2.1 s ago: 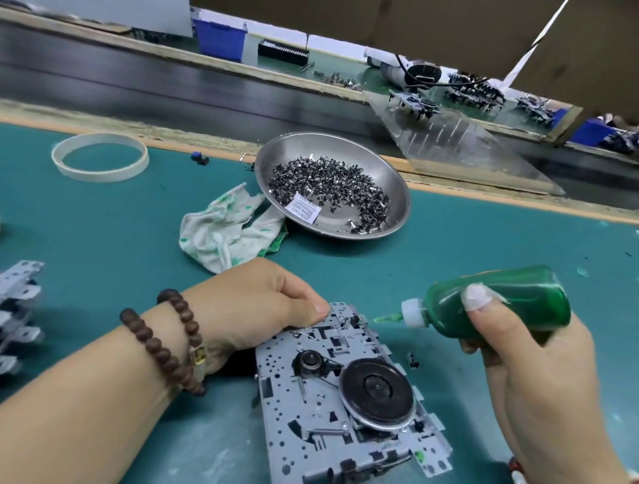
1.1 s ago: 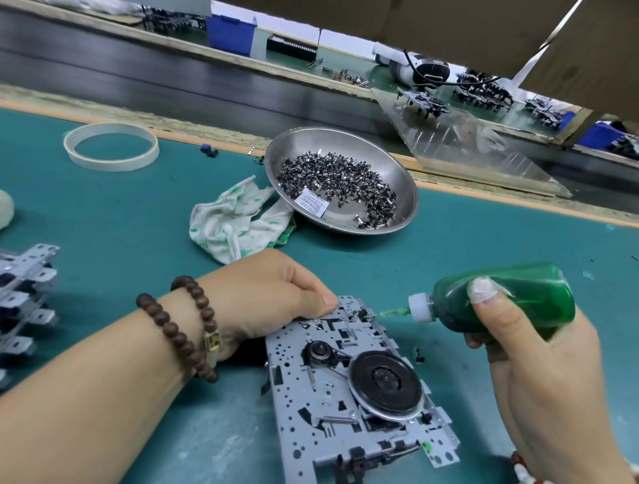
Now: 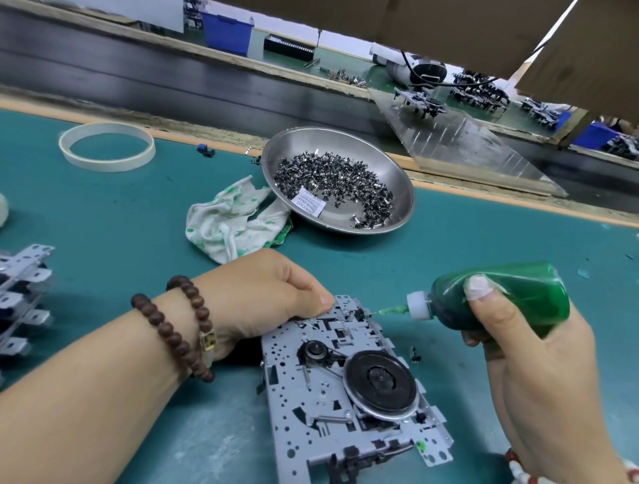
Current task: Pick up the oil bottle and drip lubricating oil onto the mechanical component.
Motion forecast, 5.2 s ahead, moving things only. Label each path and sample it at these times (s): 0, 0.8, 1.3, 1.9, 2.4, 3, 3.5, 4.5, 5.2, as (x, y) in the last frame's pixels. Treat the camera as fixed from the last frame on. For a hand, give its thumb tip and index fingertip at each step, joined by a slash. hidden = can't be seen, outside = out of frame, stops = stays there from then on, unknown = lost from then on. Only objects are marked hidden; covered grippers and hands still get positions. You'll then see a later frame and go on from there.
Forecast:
green oil bottle: (493, 297) (515, 287) (485, 296) (506, 308) (506, 308) (506, 308) (490, 290) (527, 291) (528, 292)
metal cassette mechanism with black flywheel: (349, 389) (337, 387) (340, 345) (508, 217) outside (473, 221) (387, 294) (404, 290) (406, 290)
left hand: (336, 304)/(340, 317) (333, 305)/(339, 319) (348, 265)/(362, 282) (574, 92)/(576, 111) (635, 89)/outside (473, 245)/(468, 229) (362, 285)/(376, 280) (394, 291)/(400, 264) (378, 289)/(404, 263)
right hand: (493, 292)/(464, 276) (533, 272)/(500, 261) (443, 316)/(464, 274) outside unknown

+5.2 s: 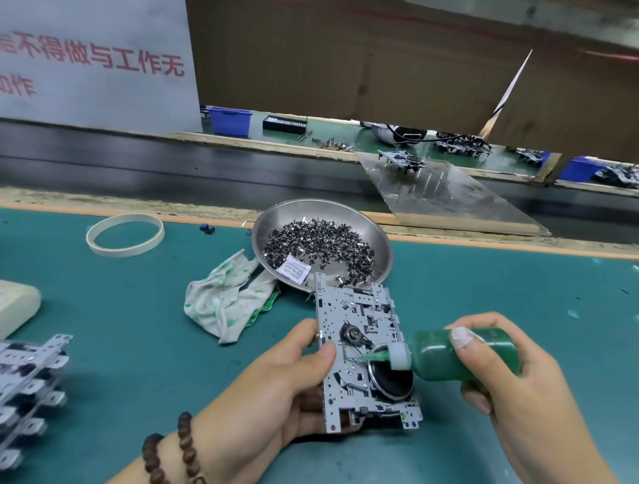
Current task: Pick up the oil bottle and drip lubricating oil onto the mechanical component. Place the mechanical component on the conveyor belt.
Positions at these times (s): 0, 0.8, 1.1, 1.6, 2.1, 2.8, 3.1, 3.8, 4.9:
green oil bottle: (454, 354) (479, 351) (520, 376) (471, 360) hidden hidden hidden (467, 358) (467, 358)
metal cassette mechanism with black flywheel: (362, 354) (363, 354) (353, 333) (383, 248) (432, 201) (416, 186) (410, 170) stops
metal cassette mechanism with black flywheel: (24, 371) (24, 371) (24, 371) (24, 371) (24, 371) (24, 371) (24, 371) (24, 371) outside
left hand: (338, 355)/(361, 329) (337, 357)/(362, 329) (330, 348)/(361, 317) (375, 239)/(394, 237) (422, 193)/(439, 191) (409, 185)/(400, 183) (397, 163)/(400, 165) (374, 337)/(385, 315) (71, 415)/(47, 338)
right hand: (474, 362)/(444, 345) (506, 329)/(468, 346) (558, 412)/(434, 344) (439, 358)/(430, 358) (463, 224)/(456, 211) (437, 191)/(445, 193) (447, 197)/(445, 193) (550, 305)/(557, 316) (267, 402)/(257, 407)

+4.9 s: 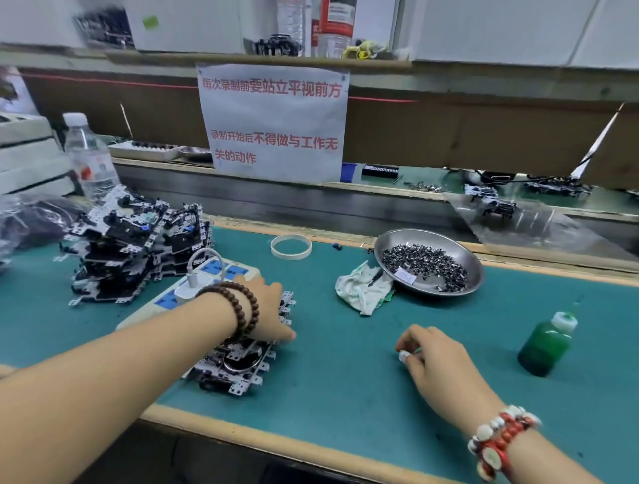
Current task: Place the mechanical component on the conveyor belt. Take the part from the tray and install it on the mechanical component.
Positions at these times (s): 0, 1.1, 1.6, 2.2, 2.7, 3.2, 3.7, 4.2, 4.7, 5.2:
metal cassette mechanism with black flywheel: (245, 334) (409, 370) (401, 370) (419, 365) (423, 362) (423, 363) (422, 364) (421, 369) stops
small black part: hidden hidden (448, 336) (439, 323) (430, 328) (429, 327) (430, 327) (431, 329) (431, 331) hidden
left hand: (295, 332)/(272, 295) (440, 364)/(417, 332) (402, 313)/(417, 312) (400, 305)/(419, 305) (417, 310)/(424, 312) (421, 311)/(426, 314) (426, 314)/(425, 319) (430, 319)/(428, 326) (429, 321)/(428, 328) (426, 329)/(443, 333)
right hand: (399, 346)/(394, 346) (463, 353)/(462, 344) (449, 339)/(446, 335) (438, 325)/(437, 319) (428, 331)/(424, 321) (428, 331)/(424, 325) (428, 331)/(425, 324) (428, 334)/(429, 332) (429, 335)/(427, 328) (430, 336)/(433, 320)

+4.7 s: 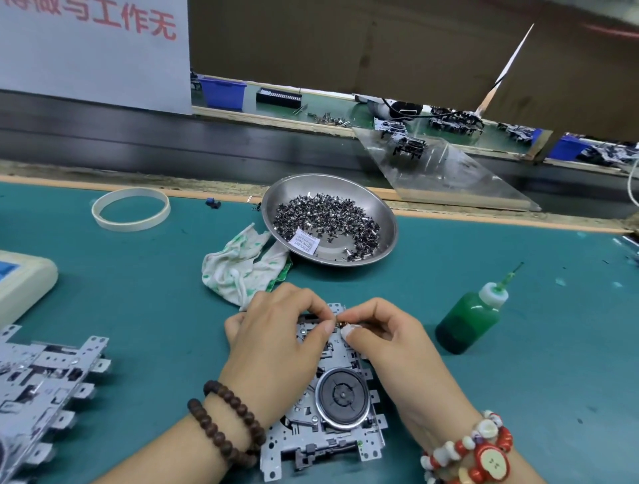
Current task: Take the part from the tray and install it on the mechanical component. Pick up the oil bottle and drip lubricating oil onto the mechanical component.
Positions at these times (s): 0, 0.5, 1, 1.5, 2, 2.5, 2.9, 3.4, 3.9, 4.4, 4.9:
green oil bottle: (468, 320) (468, 320) (468, 320) (464, 292) (448, 291) (456, 306) (456, 309) stops
metal cassette mechanism with black flywheel: (326, 391) (329, 392) (320, 387) (320, 389) (337, 391) (343, 398) stops
left hand: (336, 312)/(334, 326) (331, 326)/(354, 331) (303, 292)/(318, 282) (285, 308)/(284, 312) (297, 326)/(301, 315) (296, 325)/(310, 329) (297, 330)/(312, 332) stops
right hand: (336, 329)/(334, 322) (337, 329)/(341, 309) (479, 324)/(540, 309) (465, 285)/(447, 273) (460, 289)/(436, 272) (467, 292)/(438, 289) (469, 296)/(434, 301) (465, 296)/(435, 300) stops

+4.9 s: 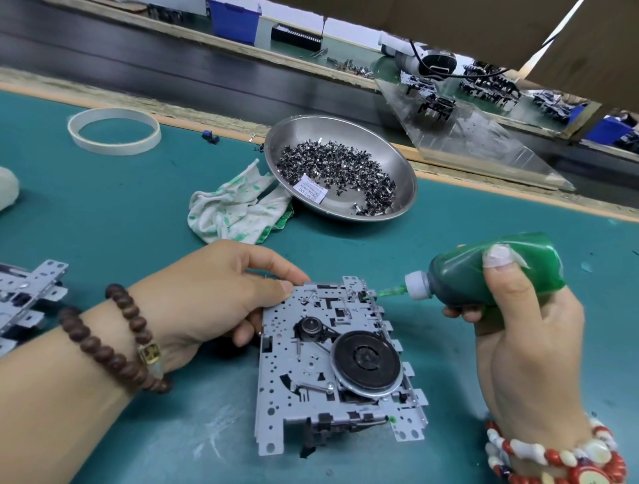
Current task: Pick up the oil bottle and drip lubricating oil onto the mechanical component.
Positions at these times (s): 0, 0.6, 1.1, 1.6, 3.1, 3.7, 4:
green oil bottle: (489, 271) (492, 270) (492, 270) (483, 274) (436, 292) stops
metal cassette mechanism with black flywheel: (336, 359) (336, 359) (336, 358) (353, 360) stops
left hand: (293, 283)/(310, 288) (293, 284)/(309, 289) (292, 284)/(309, 290) (308, 281)/(323, 284) stops
right hand: (506, 256)/(466, 263) (496, 243)/(475, 263) (496, 249)/(475, 265) (490, 249)/(466, 272) (434, 287)/(389, 284) (427, 285)/(387, 283) (436, 288)/(393, 285)

